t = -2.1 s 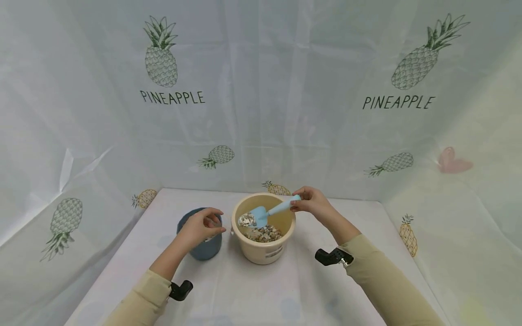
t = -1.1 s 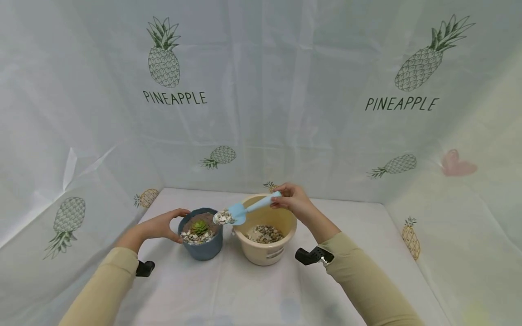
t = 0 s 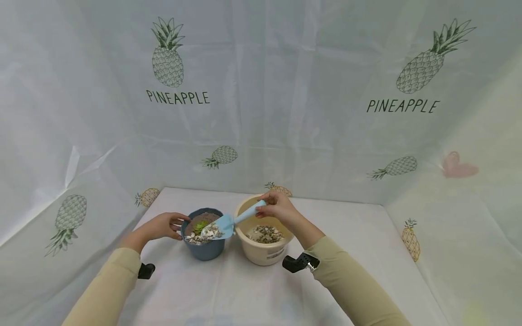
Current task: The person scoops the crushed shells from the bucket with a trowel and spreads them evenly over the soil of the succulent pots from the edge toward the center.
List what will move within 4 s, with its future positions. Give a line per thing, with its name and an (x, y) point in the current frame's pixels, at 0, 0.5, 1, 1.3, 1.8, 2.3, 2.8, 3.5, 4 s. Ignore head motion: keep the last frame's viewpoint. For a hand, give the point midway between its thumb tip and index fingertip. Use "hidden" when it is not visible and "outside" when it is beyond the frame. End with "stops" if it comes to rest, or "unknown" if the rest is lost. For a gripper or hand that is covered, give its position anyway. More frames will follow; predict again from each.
light blue plastic trowel: (234, 221) (226, 219) (226, 218) (225, 219) (221, 217) (217, 219) (212, 222) (208, 222) (206, 218)
right hand: (258, 206) (249, 206) (251, 205) (250, 207) (244, 205) (239, 209) (229, 211) (224, 209) (216, 204)

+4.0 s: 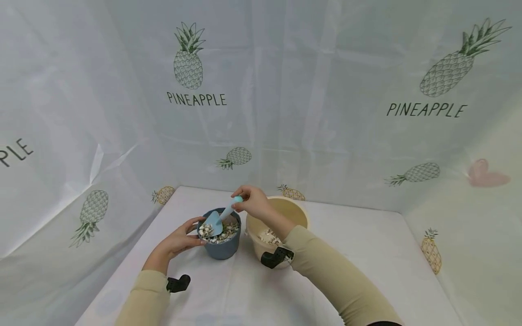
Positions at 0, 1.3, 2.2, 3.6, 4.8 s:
light blue plastic trowel: (220, 218) (220, 213) (224, 210) (260, 201) (274, 224)
left hand: (204, 234) (203, 233) (203, 233) (237, 224) (253, 226)
right hand: (231, 204) (231, 199) (235, 196) (281, 195) (288, 213)

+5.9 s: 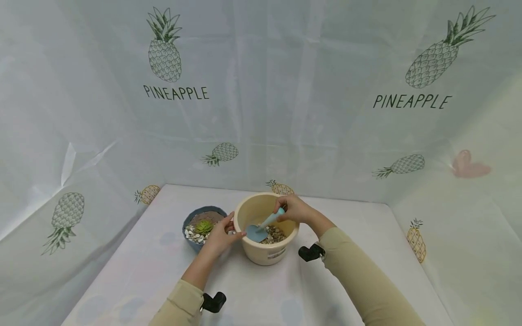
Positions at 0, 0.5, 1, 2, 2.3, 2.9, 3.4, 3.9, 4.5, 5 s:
light blue plastic trowel: (263, 226) (263, 228) (264, 230) (273, 228) (273, 227) (273, 221) (273, 218) (272, 216) stops
left hand: (240, 223) (240, 224) (240, 224) (239, 223) (239, 223) (239, 224) (240, 225) (218, 219) (194, 225) (192, 229)
right hand: (277, 219) (278, 220) (279, 219) (287, 209) (288, 206) (293, 200) (297, 200) stops

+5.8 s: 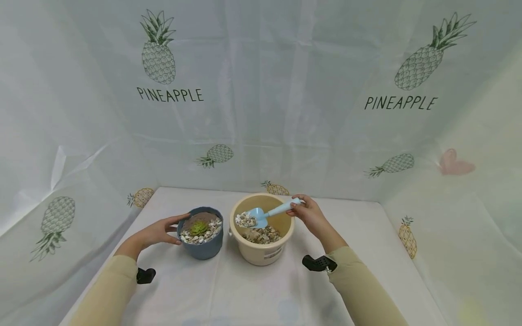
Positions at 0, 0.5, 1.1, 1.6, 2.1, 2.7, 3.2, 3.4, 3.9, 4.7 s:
light blue plastic trowel: (265, 216) (265, 215) (240, 209) (220, 218) (209, 223) stops
left hand: (184, 231) (179, 235) (179, 241) (177, 242) (183, 238) (183, 234) (183, 236) stops
right hand: (293, 202) (293, 201) (268, 195) (245, 200) (231, 207) (221, 207) (218, 208) (219, 208) stops

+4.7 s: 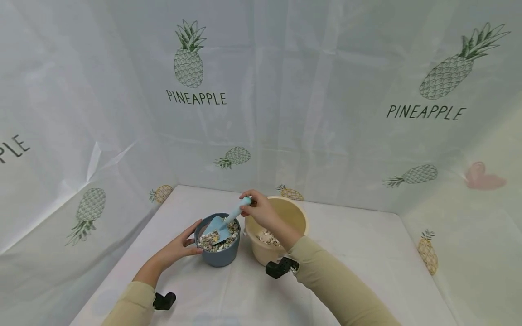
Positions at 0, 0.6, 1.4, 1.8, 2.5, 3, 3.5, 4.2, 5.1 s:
light blue plastic trowel: (224, 224) (222, 221) (221, 220) (221, 219) (222, 217) (223, 217) (252, 208) (286, 214) (278, 235)
left hand: (200, 237) (200, 237) (200, 237) (200, 237) (200, 237) (197, 227) (233, 228) (258, 238) (259, 244)
right hand: (239, 204) (237, 204) (236, 202) (232, 202) (231, 204) (236, 207) (273, 200) (307, 209) (293, 231)

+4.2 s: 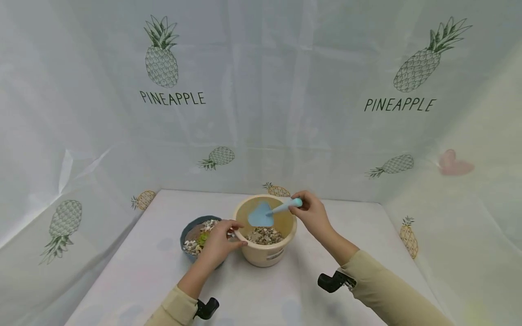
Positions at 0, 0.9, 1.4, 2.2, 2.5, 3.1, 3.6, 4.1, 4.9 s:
light blue plastic trowel: (272, 212) (265, 233) (266, 235) (267, 231) (267, 231) (270, 225) (270, 219) (265, 211) (229, 220)
left hand: (245, 238) (246, 244) (247, 244) (247, 244) (247, 244) (247, 243) (230, 236) (199, 234) (189, 242)
right hand: (292, 206) (280, 228) (280, 226) (282, 217) (284, 214) (294, 210) (297, 205) (293, 197) (251, 202)

